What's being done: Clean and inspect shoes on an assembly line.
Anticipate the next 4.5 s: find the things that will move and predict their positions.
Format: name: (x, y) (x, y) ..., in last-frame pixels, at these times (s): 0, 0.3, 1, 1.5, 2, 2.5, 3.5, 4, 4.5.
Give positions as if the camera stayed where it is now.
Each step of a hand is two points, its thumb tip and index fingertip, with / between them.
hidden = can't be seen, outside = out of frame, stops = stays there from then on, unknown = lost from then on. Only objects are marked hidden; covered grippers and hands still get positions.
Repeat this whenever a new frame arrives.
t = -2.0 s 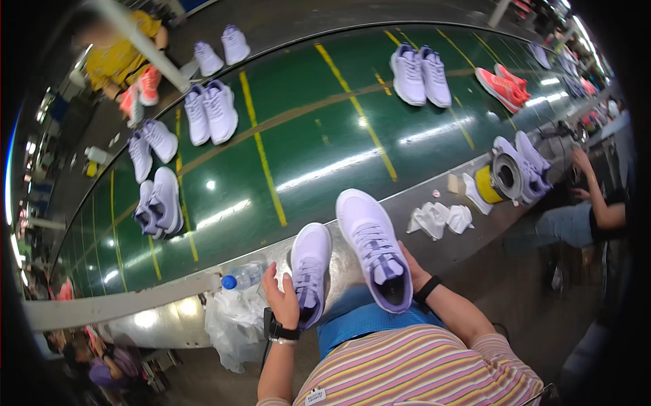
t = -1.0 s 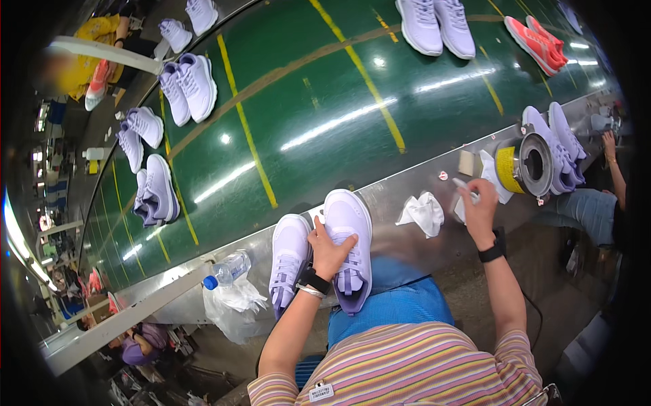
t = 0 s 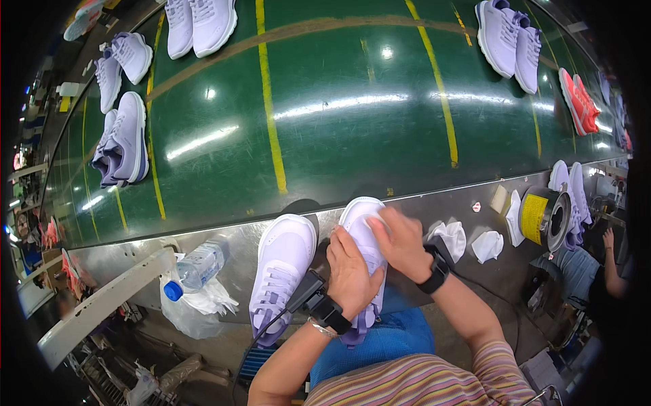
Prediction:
lavender sneaker (left foot): (282, 272) (282, 272) (282, 272) (282, 272) (282, 272) (282, 272) (292, 261) (287, 260) (278, 266)
lavender sneaker (right foot): (364, 259) (365, 258) (366, 257) (368, 259) (363, 258) (359, 278) (362, 283) (341, 271) (332, 277)
small white cleaning pad: hidden hidden (385, 232) (417, 168) (368, 213) (407, 247) (419, 249) (419, 249) (404, 240)
left hand: (378, 267)/(337, 226) (378, 270)/(338, 228) (379, 269)/(337, 230) (379, 269)/(334, 229) (382, 263)/(335, 228) (375, 268)/(332, 233) (286, 285)/(258, 260) (275, 291)/(257, 261) (272, 296)/(250, 267)
right hand: (371, 223)/(378, 219) (374, 219)/(383, 218) (378, 228)/(384, 229) (425, 150)/(409, 150) (362, 216)/(369, 211) (411, 240)/(411, 237) (363, 296)/(394, 265) (352, 293)/(365, 253) (413, 241)/(414, 233)

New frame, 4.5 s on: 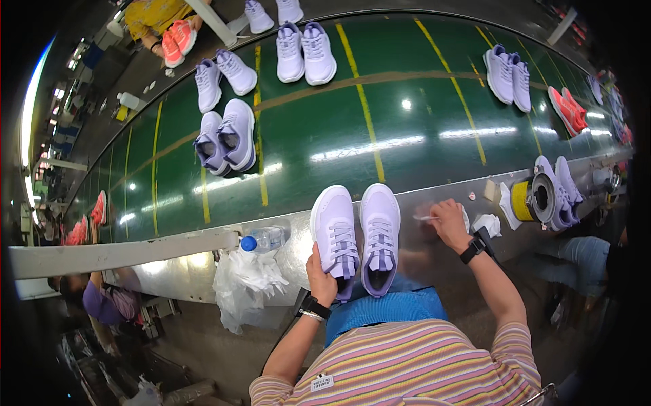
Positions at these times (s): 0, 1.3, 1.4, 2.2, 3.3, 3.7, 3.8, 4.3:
lavender sneaker (left foot): (336, 239) (344, 243) (343, 244) (340, 247) (411, 133) (435, 110) (444, 111) (444, 111)
lavender sneaker (right foot): (379, 238) (379, 238) (379, 238) (379, 238) (452, 117) (467, 102) (476, 108) (476, 108)
lavender sneaker (left foot): (212, 142) (212, 142) (212, 142) (212, 142) (212, 142) (218, 130) (222, 128) (245, 137)
lavender sneaker (right foot): (238, 134) (238, 134) (238, 134) (238, 134) (238, 134) (251, 124) (254, 126) (287, 140)
small white cleaning pad: (424, 217) (342, 201) (341, 201) (411, 218) (404, 244) stops
left hand: (324, 272)/(313, 241) (338, 277)/(322, 246) (338, 277)/(322, 247) (331, 274)/(315, 248) (344, 231)/(328, 206) (262, 168)/(253, 144) (260, 171)/(250, 148) (279, 183)/(261, 168)
right hand: (431, 222)/(431, 216) (339, 203)/(343, 199) (339, 203)/(344, 199) (411, 214)/(408, 215) (433, 175)/(434, 154) (464, 144)/(463, 124) (471, 154)/(473, 136) unknown

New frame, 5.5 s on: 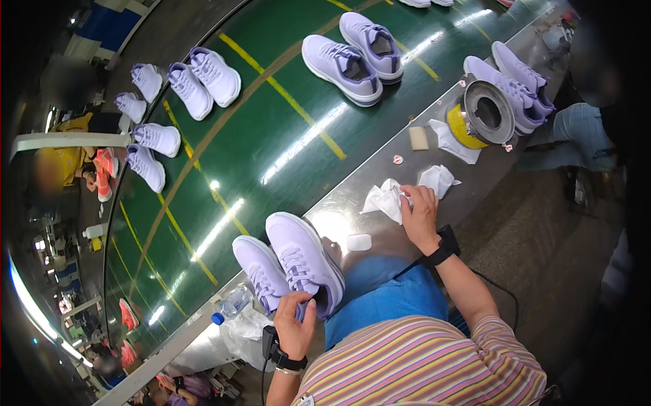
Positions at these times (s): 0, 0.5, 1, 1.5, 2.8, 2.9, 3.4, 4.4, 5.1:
small crumpled white cloth: (438, 180) (425, 179) (493, 158) (478, 120) (320, 223) (324, 230) (319, 224) (277, 214) (319, 236)
left hand: (310, 304)/(307, 299) (294, 284)/(290, 277) (317, 258)/(271, 234) (312, 266)/(271, 236) (315, 264)/(280, 232) (316, 266)/(280, 234) (317, 270)/(281, 237) (316, 271)/(281, 239) (311, 271)/(275, 238)
right hand: (401, 200)/(401, 191) (427, 181)/(429, 172) (493, 148)/(491, 139) (481, 118)/(479, 115) (312, 227)/(312, 223) (317, 229)/(317, 225) (313, 224)/(312, 222) (286, 217)/(280, 216) (320, 238)/(317, 234)

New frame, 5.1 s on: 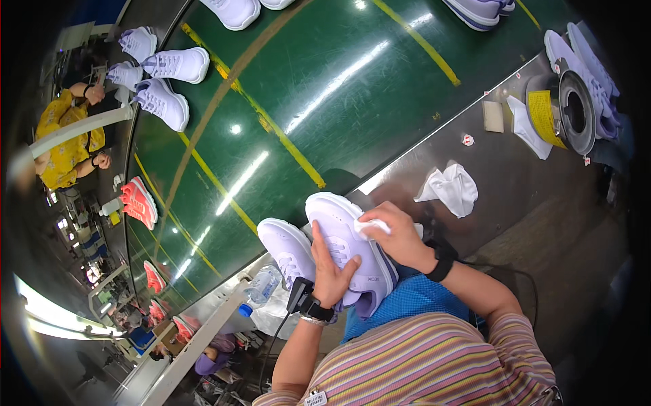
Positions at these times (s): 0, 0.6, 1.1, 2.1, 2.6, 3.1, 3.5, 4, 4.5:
small crumpled white cloth: (371, 226) (369, 226) (364, 211) (363, 202) (374, 225) (378, 230) (379, 232) (374, 227) (364, 217)
left hand: (356, 259)/(315, 222) (356, 260)/(304, 228) (370, 251)/(307, 216) stops
right hand: (371, 227)/(367, 221) (356, 227)/(360, 222) (352, 215)/(357, 209) (351, 207)/(354, 199) (360, 224)/(365, 216) (365, 231)/(369, 224) (365, 230)/(371, 224) (363, 231)/(363, 222) (357, 214)/(356, 208)

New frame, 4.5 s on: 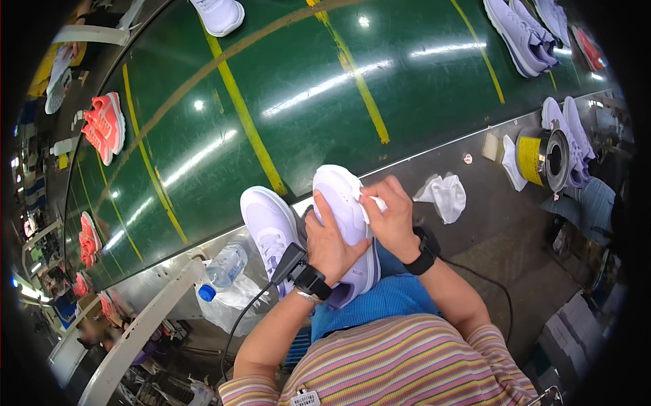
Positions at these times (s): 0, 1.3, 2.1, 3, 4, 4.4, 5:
small crumpled white cloth: (372, 203) (379, 236) (364, 224) (412, 256) (345, 180) (378, 247) (482, 190)
left hand: (364, 242)/(310, 193) (362, 241)/(308, 196) (362, 241)/(309, 196) (357, 236)/(302, 190) (358, 238)/(303, 195) (358, 233)/(301, 191) (360, 226)/(307, 183)
right hand: (364, 199)/(366, 192) (373, 231)/(373, 224) (369, 219)/(369, 216) (409, 250)/(412, 247) (349, 176)/(346, 174) (376, 238)/(374, 235) (485, 185)/(487, 178)

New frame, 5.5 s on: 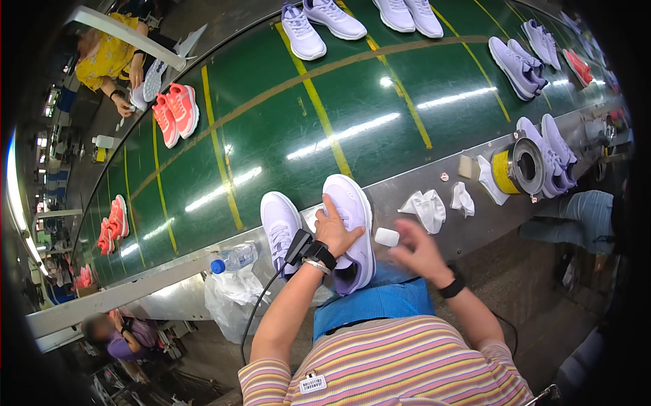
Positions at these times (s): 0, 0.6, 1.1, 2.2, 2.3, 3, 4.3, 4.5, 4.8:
lavender sneaker (right foot): (349, 231) (357, 231) (362, 234) (349, 243) stops
small crumpled white cloth: (463, 199) (463, 199) (463, 199) (366, 210) (365, 206) (363, 203) (362, 216) (350, 191) (425, 201)
left hand: (362, 231)/(320, 195) (363, 236)/(325, 198) (367, 236)/(332, 205) (359, 243)/(323, 208) (359, 243)/(322, 208) (358, 245)/(322, 208) (358, 249)/(321, 213) (359, 246)/(322, 209) (361, 242)/(325, 207)
right hand: (392, 253)/(399, 222) (359, 282)/(392, 227) (362, 282)/(390, 231) (362, 210)/(364, 208) (361, 209)/(363, 207) (361, 208)/(359, 206) (366, 215)/(362, 214) (358, 200)/(354, 200) (427, 213)/(425, 209)

